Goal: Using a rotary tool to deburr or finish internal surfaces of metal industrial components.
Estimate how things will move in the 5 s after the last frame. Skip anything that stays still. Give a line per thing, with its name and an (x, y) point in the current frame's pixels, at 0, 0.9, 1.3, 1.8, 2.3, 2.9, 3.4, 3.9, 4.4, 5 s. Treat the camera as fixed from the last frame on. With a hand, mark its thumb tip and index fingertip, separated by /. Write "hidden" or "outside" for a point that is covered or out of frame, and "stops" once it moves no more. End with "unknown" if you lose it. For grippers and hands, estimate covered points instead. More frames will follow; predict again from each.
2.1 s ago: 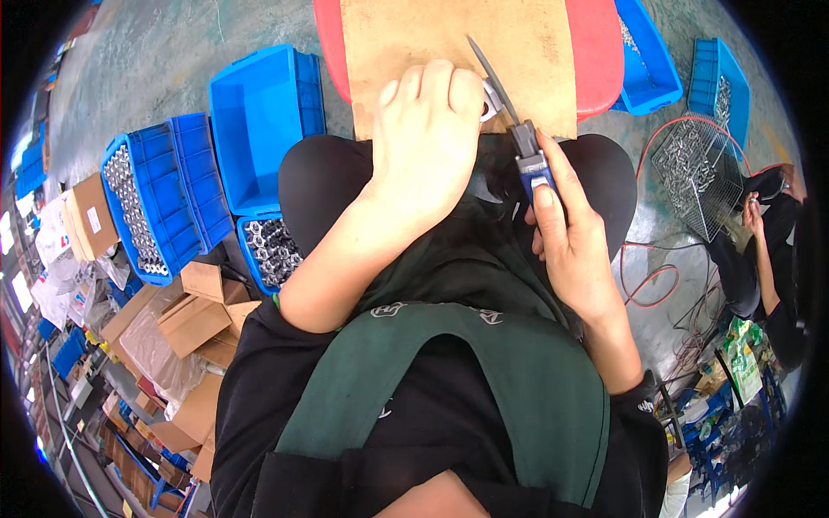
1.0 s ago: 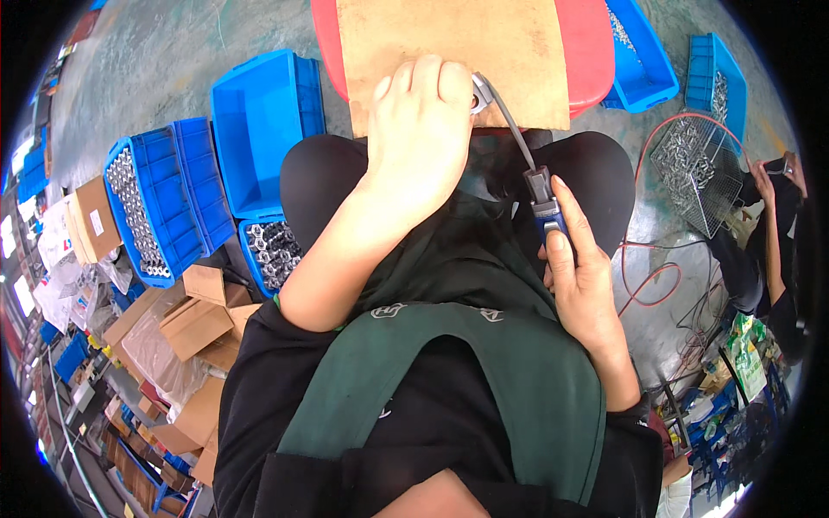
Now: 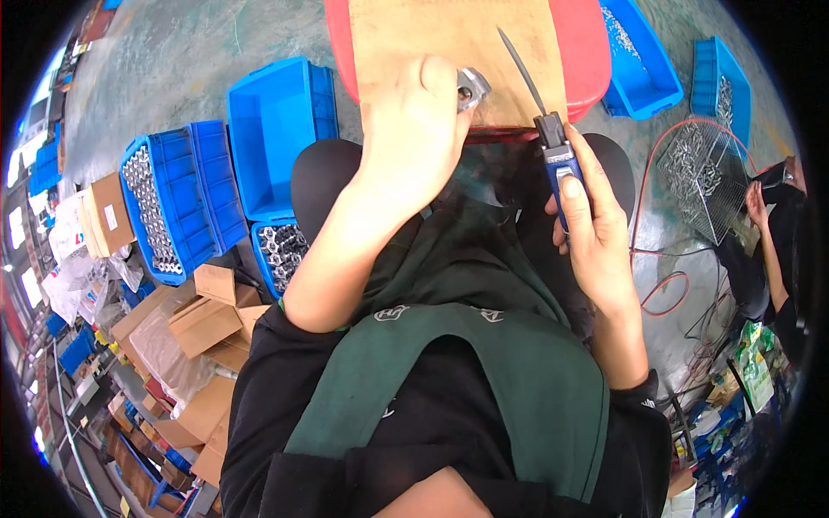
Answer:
blue pneumatic filing tool: (558, 157) (531, 149) (544, 190) (533, 206) (560, 198) (549, 181) (557, 200) (559, 161) (556, 193) (542, 186)
hexagonal metal nut with side holes: (468, 89) (479, 95) (477, 94) (475, 92) (474, 87) (494, 93) (493, 93) (488, 84) (482, 84) (478, 92)
left hand: (465, 109)/(452, 79) (470, 111)/(464, 83) (468, 111)/(461, 85) (467, 107)/(458, 83) (471, 99)/(454, 76) (479, 107)/(478, 82) (478, 105)/(478, 81) (483, 101)/(471, 71) (479, 95)/(465, 73) (468, 106)/(461, 82)
right hand: (564, 178)/(566, 130) (540, 169)/(539, 119) (553, 211)/(553, 162) (540, 224)/(540, 179) (566, 218)/(568, 170) (556, 203)/(562, 153) (563, 220)/(568, 168) (567, 182)/(571, 133) (564, 214)/(568, 163) (546, 209)/(553, 158)

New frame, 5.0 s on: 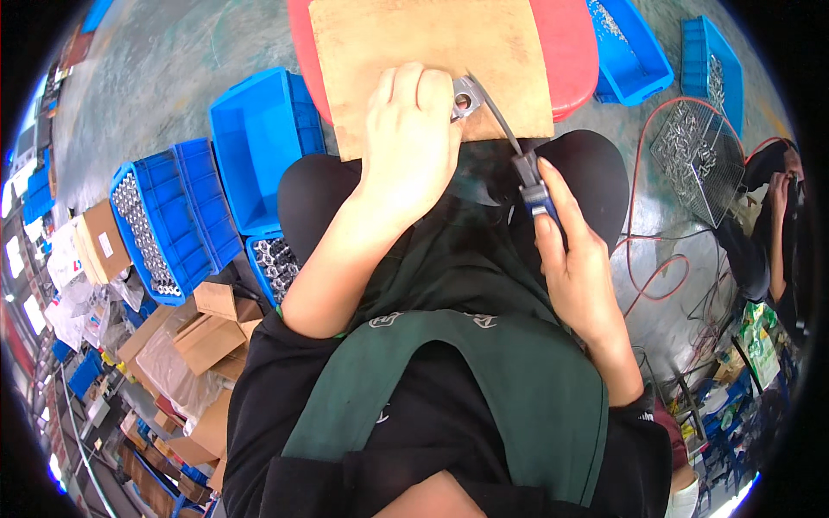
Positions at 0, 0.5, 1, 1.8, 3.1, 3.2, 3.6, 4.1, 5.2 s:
blue pneumatic filing tool: (534, 194) (527, 178) (529, 138) (544, 187) (552, 207) (547, 190) (553, 206) (552, 174) hidden
hexagonal metal nut with side holes: (461, 98) (461, 99) (462, 98) (474, 92) (478, 92) (479, 92) (479, 96) (478, 88) (484, 77)
left hand: (452, 114)/(442, 90) (452, 114)/(445, 86) (454, 109)/(445, 87) (466, 108)/(455, 86) (465, 106)/(458, 85) (465, 107)/(458, 85) (464, 106)/(458, 86) (466, 104)/(458, 81) (478, 90)/(456, 68)
right hand: (538, 218)/(544, 164) (533, 201)/(536, 151) (532, 164)/(536, 117) (551, 208)/(554, 155) (558, 224)/(564, 171) (555, 212)/(561, 156) (559, 221)/(563, 168) (559, 184)/(561, 132) unknown

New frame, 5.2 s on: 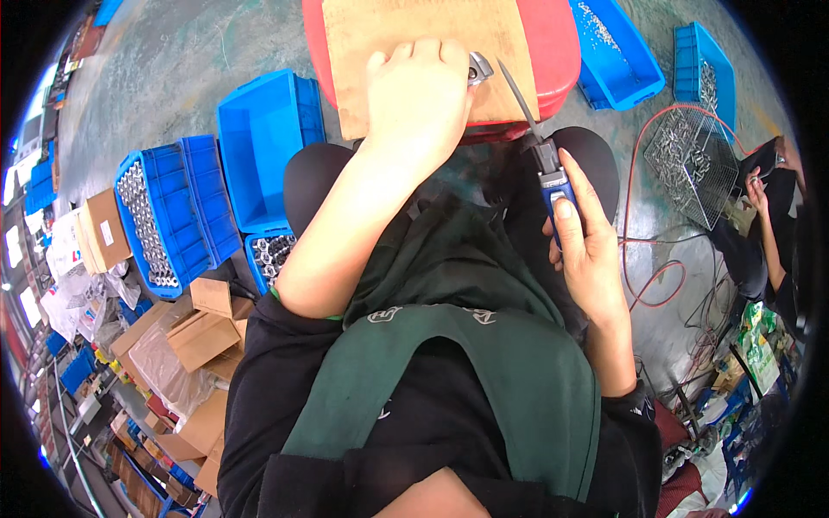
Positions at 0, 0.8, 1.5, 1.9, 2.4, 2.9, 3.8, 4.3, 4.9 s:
blue pneumatic filing tool: hidden (554, 129) (592, 202) (590, 208) (616, 201) (619, 217) (508, 221) (523, 218) (608, 197)
hexagonal metal nut with side holes: (473, 70) (472, 97) (541, 250) (543, 256) (561, 252) (510, 227) (494, 286) (512, 305) (484, 293)
left hand: (468, 82)/(447, 62) (461, 113)/(458, 85) (512, 252)/(550, 235) (515, 247)/(546, 235) (543, 318)/(562, 194) (490, 252)/(518, 181) (499, 299)/(511, 240) (522, 337)/(530, 264) (453, 350)/(526, 212)

